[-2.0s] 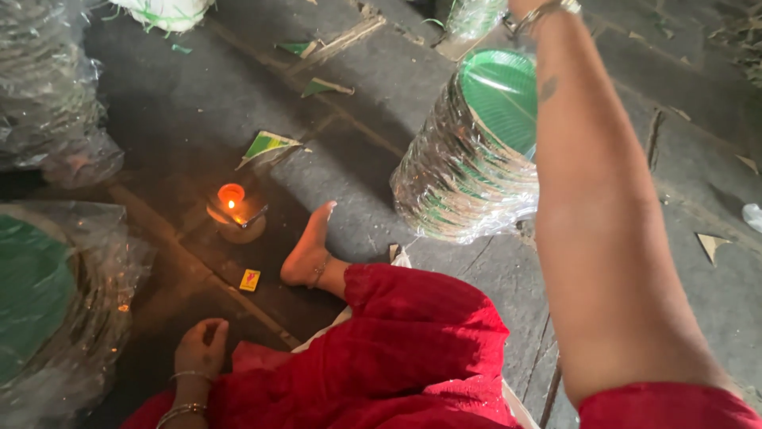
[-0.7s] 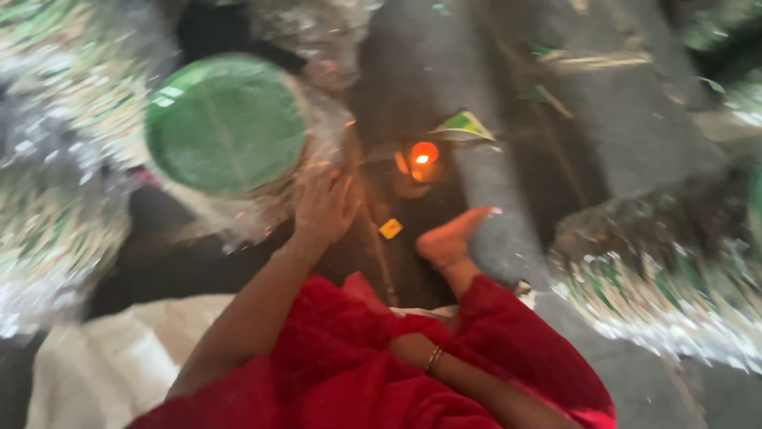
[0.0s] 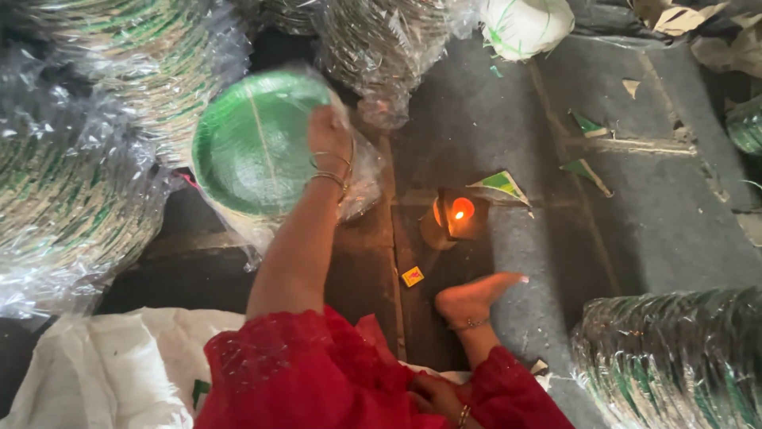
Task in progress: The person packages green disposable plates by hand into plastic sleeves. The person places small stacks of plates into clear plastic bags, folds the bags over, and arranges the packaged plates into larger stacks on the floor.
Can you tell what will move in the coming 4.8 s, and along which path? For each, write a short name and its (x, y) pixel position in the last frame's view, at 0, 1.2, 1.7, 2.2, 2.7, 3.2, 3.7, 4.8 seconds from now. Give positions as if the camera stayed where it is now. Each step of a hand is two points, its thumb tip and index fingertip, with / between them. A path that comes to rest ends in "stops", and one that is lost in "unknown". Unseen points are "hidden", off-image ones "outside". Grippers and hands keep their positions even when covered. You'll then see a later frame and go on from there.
small pack of green plates in clear plastic: (264, 143) (327, 293) (339, 295) (376, 297) (330, 264) (390, 283) (379, 263) (325, 242)
left hand: (335, 119)/(335, 111) (237, 230)/(239, 224) (236, 255)/(250, 246) (329, 271)/(339, 266) (371, 290)/(354, 249) (423, 233)/(412, 237) (416, 183)/(408, 190) (260, 204)/(241, 183)
right hand: (411, 423)/(412, 418) (430, 389)/(430, 384) (441, 368)/(417, 352) (456, 338)/(458, 315) (330, 309)/(320, 281) (427, 242)/(414, 245) (449, 265)/(420, 253) (376, 262)/(365, 240)

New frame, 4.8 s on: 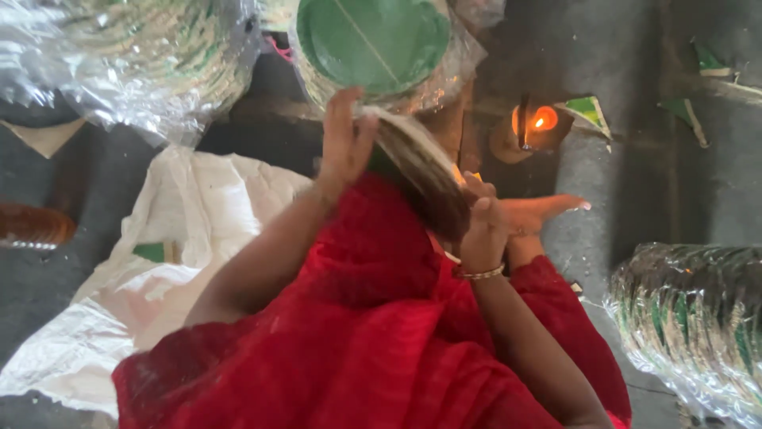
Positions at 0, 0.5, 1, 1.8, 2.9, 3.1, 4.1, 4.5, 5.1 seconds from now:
small pack of green plates in clear plastic: (419, 173) (445, 198) (456, 191) (459, 182) (439, 213) (560, 235) outside outside outside
left hand: (372, 118)/(358, 92) (444, 244)/(438, 194) (439, 234)/(430, 210) (524, 149)/(515, 139) (413, 233)/(458, 213) (487, 178)/(499, 151) (431, 288)/(431, 267) (442, 289)/(438, 260) (441, 282)/(434, 258)
right hand: (474, 201)/(465, 177) (460, 229)/(435, 238) (422, 249)/(417, 243) (496, 225)/(483, 217) (457, 281)/(465, 250) (479, 324)/(505, 284) outside (605, 360)/(622, 331) (602, 356)/(636, 327)

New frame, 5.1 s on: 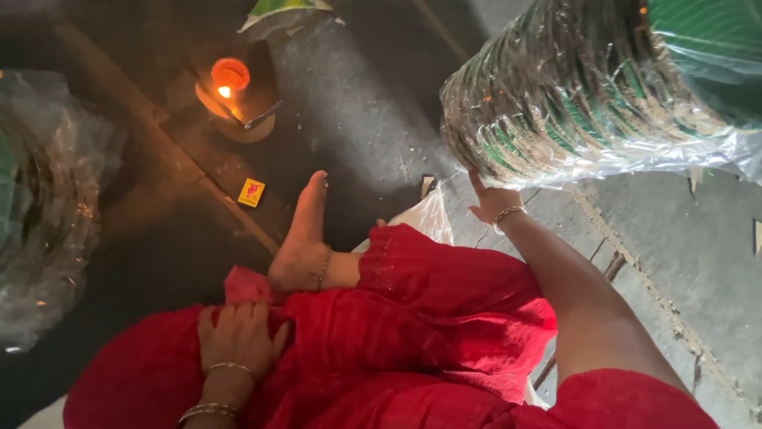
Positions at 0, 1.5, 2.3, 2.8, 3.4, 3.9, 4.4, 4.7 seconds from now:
right hand: (470, 210)/(473, 166) (469, 197)/(489, 150) (471, 194)/(496, 145) (471, 194)/(497, 146) (472, 194)/(495, 147) (474, 186)/(506, 141) (484, 179)/(521, 137) (488, 171)/(533, 133)

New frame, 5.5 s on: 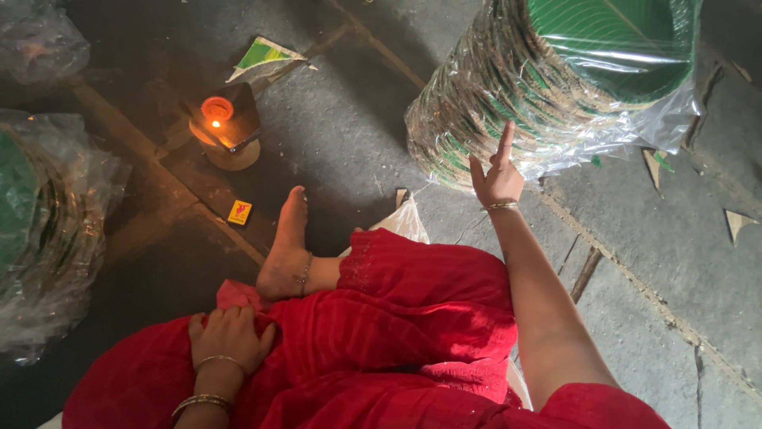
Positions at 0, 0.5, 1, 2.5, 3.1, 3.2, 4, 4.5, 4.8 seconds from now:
small pack of green plates in clear plastic: (613, 38) (613, 38) (613, 38) outside outside outside hidden hidden hidden
tall stack of wrapped green plates: (530, 101) (530, 101) (530, 101) (525, 59) (487, 13) (84, 257) stops
small pack of green plates in clear plastic: (14, 203) (14, 203) (14, 203) (14, 203) (14, 203) (14, 203) (14, 203) (5, 232) outside
left hand: (274, 328)/(246, 325) (271, 330)/(243, 322) (271, 334)/(241, 330) (284, 333)/(268, 306) (298, 329)/(278, 304) (299, 329)/(279, 303) (315, 310)/(299, 286) (136, 136)/(115, 111) outside
right hand: (472, 158)/(517, 123) (482, 149)/(535, 116) (495, 132)/(553, 102) (535, 143)/(517, 142) (458, 86)/(473, 89) (420, 120)/(437, 111) (333, 303)/(316, 290) (339, 309)/(328, 294) (323, 279)/(323, 287)

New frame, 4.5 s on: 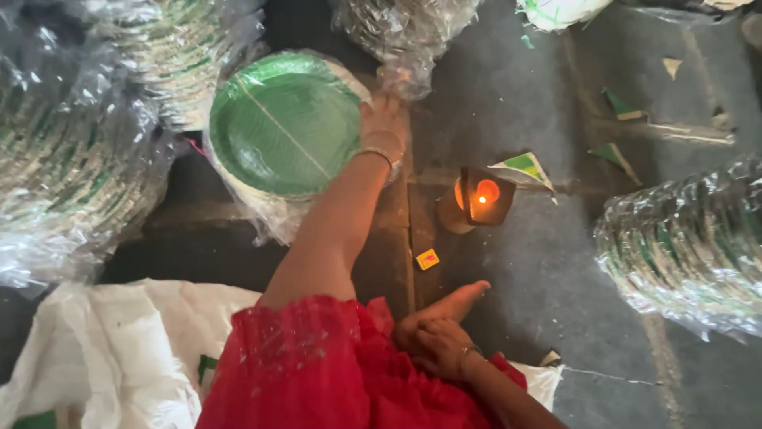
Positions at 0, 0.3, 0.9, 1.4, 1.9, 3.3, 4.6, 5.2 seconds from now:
small pack of green plates in clear plastic: (289, 125) (285, 100) (374, 220) (349, 244) (386, 252) (416, 223) (365, 210) (367, 229)
left hand: (399, 125)/(401, 102) (341, 61)/(346, 53) (318, 178)/(326, 169) (224, 220)/(216, 221) (334, 243)/(344, 241) (457, 150)/(445, 150) (336, 150)/(326, 153) (390, 258)/(365, 200)
right hand: (418, 360)/(416, 339) (421, 323)/(413, 329) (442, 265)/(452, 239) (424, 324)/(423, 317) (422, 305)/(435, 246) (484, 221)/(464, 219) (390, 262)/(407, 229) (386, 234)/(366, 232)

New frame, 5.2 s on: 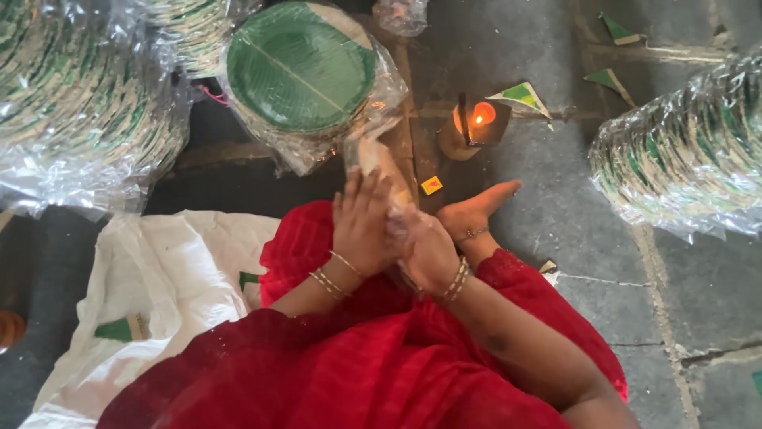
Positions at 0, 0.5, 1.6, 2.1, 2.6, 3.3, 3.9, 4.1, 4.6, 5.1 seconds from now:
small pack of green plates in clear plastic: (387, 203) (422, 227) (461, 235) (400, 217) (442, 228) (425, 226) (391, 206) (403, 185) (388, 214) (412, 218)
left hand: (411, 232)/(383, 173) (420, 257)/(421, 222) (474, 216)/(473, 205) (417, 243)/(412, 216) (458, 147)/(448, 148) (446, 141)/(437, 141) (361, 142)/(353, 147) (362, 111)/(347, 96) (405, 221)/(395, 191) (465, 203)/(458, 198)
right hand: (406, 208)/(386, 207) (457, 222)/(432, 220) (447, 251)/(471, 198) (409, 237)/(402, 219) (468, 205)/(459, 208) (495, 210)/(472, 208) (427, 285)/(426, 230) (455, 205)/(445, 180) (404, 223)/(389, 219) (476, 188)/(462, 191)

